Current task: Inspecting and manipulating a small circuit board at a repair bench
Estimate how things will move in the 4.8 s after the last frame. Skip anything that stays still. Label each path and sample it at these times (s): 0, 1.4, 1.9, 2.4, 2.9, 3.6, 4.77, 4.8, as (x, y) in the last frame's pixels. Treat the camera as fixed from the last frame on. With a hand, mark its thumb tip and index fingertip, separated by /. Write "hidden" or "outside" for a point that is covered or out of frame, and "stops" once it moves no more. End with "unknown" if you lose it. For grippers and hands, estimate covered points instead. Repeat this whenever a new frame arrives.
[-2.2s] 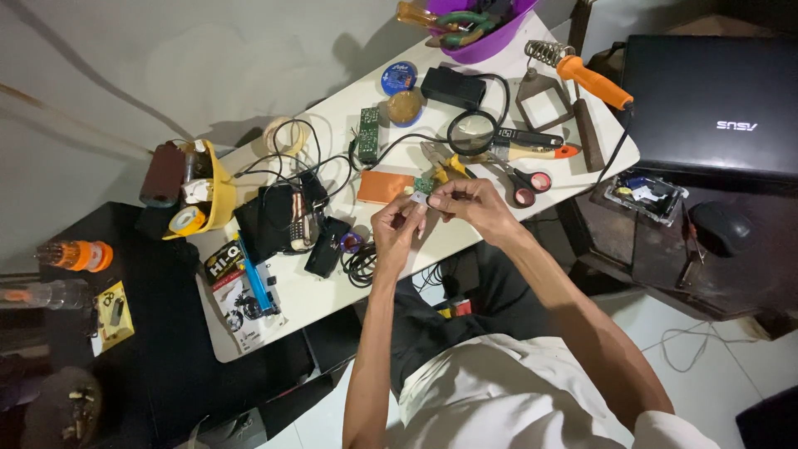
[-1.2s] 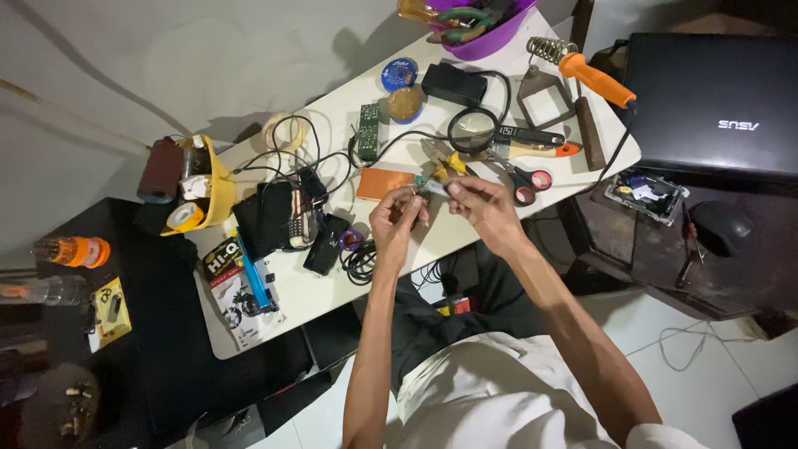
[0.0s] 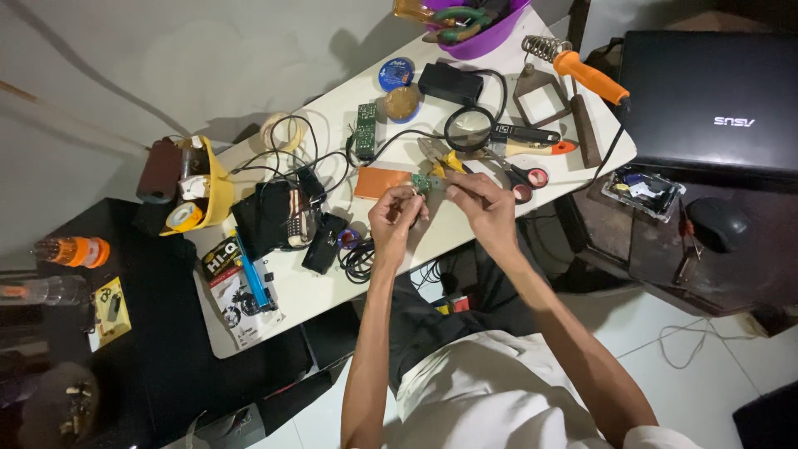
tiny metal electronic component: (416, 191) (427, 196) (432, 196) (431, 196) (428, 195) (425, 196) stops
left hand: (421, 196)/(420, 194) (431, 203)/(426, 194) (436, 206)/(430, 198) (437, 205)/(430, 197) (432, 203)/(424, 196) (431, 203)/(422, 196) (425, 200)/(424, 195) (425, 200)/(423, 194)
right hand: (449, 188)/(451, 172) (441, 199)/(440, 195) (444, 200)/(444, 198) (441, 201)/(443, 198) (441, 200)/(442, 198) (450, 189)/(444, 181) (431, 193)/(435, 190) (431, 194)/(435, 191)

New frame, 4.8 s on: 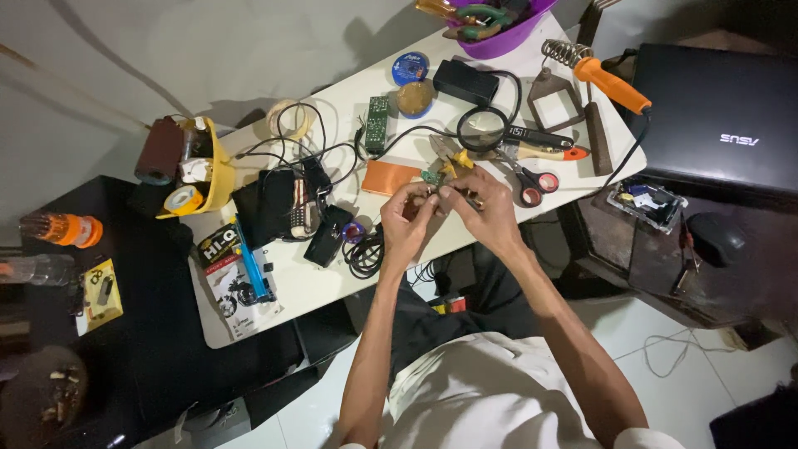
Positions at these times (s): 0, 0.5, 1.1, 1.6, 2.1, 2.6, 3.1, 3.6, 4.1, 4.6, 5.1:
right hand: (445, 191)/(448, 188) (446, 188)/(455, 167) (437, 192)/(438, 180) (436, 194)/(436, 184) (437, 195)/(439, 185) (438, 197)/(436, 185) (443, 193)/(444, 180) (459, 192)/(456, 180) (446, 187)/(445, 182) (449, 191)/(447, 186) (463, 190)/(472, 168)

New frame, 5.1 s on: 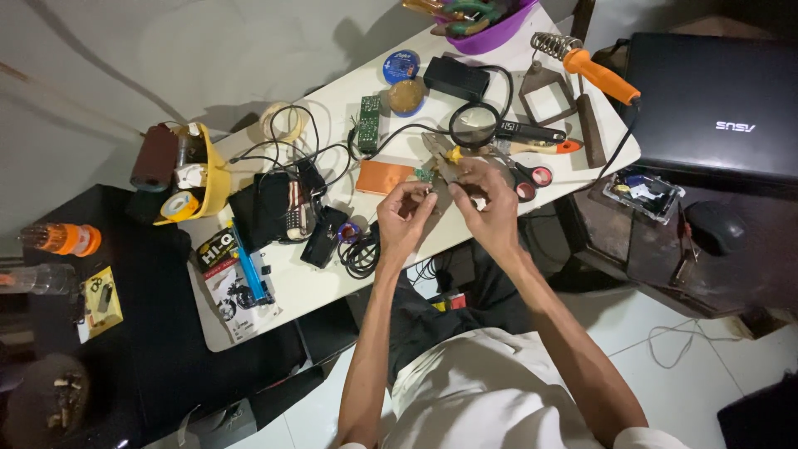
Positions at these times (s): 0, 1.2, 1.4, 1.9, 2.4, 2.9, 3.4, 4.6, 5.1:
left hand: (436, 196)/(431, 185) (439, 195)/(430, 187) (436, 196)/(431, 189) (440, 199)/(435, 190) (440, 198)/(435, 196) (440, 196)/(424, 202) (434, 191)/(415, 202) (442, 206)/(442, 198) (438, 202)/(438, 198)
right hand: (455, 186)/(463, 165) (446, 195)/(446, 190) (444, 195)/(444, 191) (445, 196)/(443, 192) (445, 198)/(446, 194) (447, 198)/(446, 191) (447, 197)/(445, 186) (447, 205)/(453, 206) (451, 191)/(457, 199)

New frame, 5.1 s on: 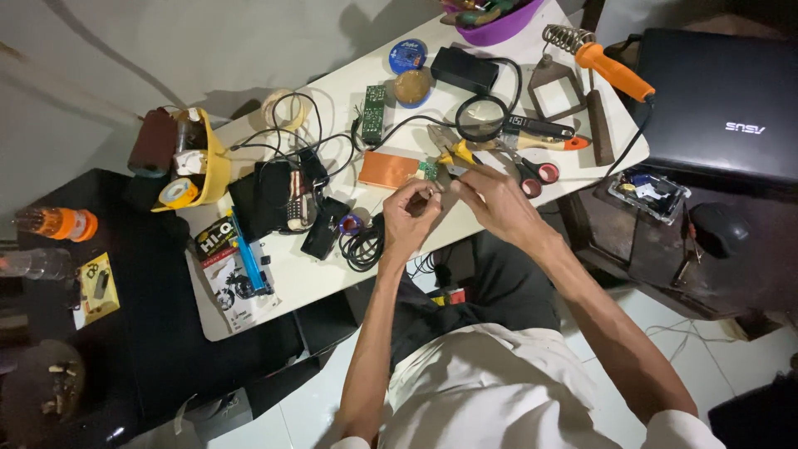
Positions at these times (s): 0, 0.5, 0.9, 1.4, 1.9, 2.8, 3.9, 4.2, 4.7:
left hand: (441, 197)/(442, 192) (443, 200)/(439, 201) (442, 200)/(446, 196) (429, 194)/(425, 177) (450, 204)/(440, 183) (450, 201)/(447, 189) (446, 197)/(445, 188) (443, 196)/(443, 185) (432, 188)/(433, 180)
right hand: (455, 186)/(460, 194) (442, 199)/(449, 195) (456, 202)/(442, 187) (465, 171)/(461, 160) (452, 194)/(450, 194) (449, 196)/(457, 196) (460, 198)/(459, 186) (448, 192)/(448, 190) (458, 178)/(454, 163)

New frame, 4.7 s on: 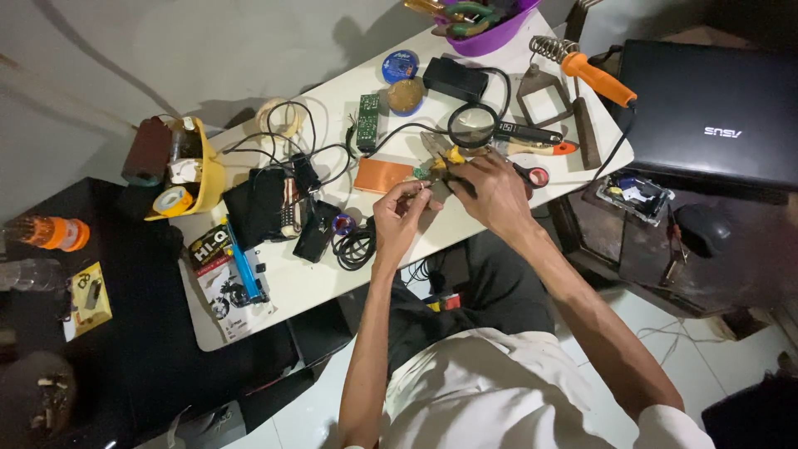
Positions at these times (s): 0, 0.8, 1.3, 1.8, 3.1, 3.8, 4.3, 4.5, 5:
small flat silver blade: (441, 180) (442, 173) (428, 178) (426, 181) (427, 180) (425, 179) (426, 178) (430, 174) (448, 168)
tiny metal electronic component: (425, 185) (412, 177) stops
left hand: (428, 192)/(429, 185) (414, 183)/(415, 181) stops
right hand: (453, 183)/(448, 168) (442, 185)/(450, 175) (434, 184)/(430, 180) (437, 189)/(432, 188) (437, 187)/(433, 187) (435, 188)/(432, 190) (435, 187)/(432, 189) (437, 185)/(439, 177) (449, 176)/(452, 166)

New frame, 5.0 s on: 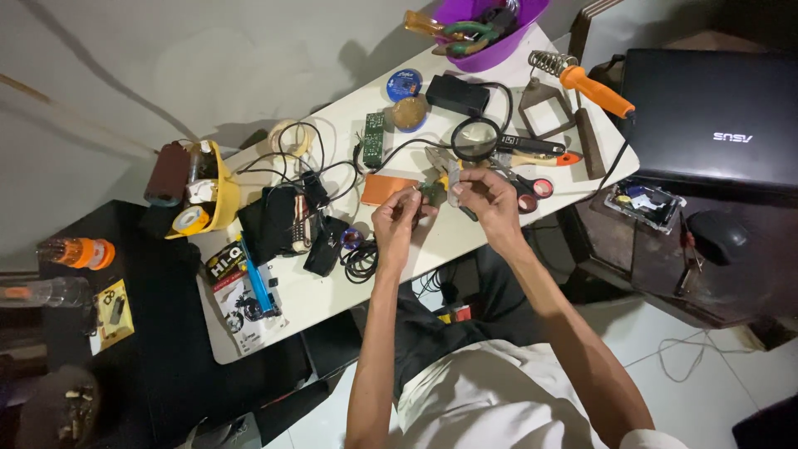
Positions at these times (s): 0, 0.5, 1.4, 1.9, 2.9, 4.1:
small flat silver blade: (453, 181) (467, 182) (432, 183) (432, 183) (433, 186) (427, 197)
right hand: (454, 188)/(457, 178) (457, 187)/(465, 189) (437, 191)/(441, 181) (439, 190)/(443, 180) (439, 198)/(444, 189) (439, 202)/(435, 207)

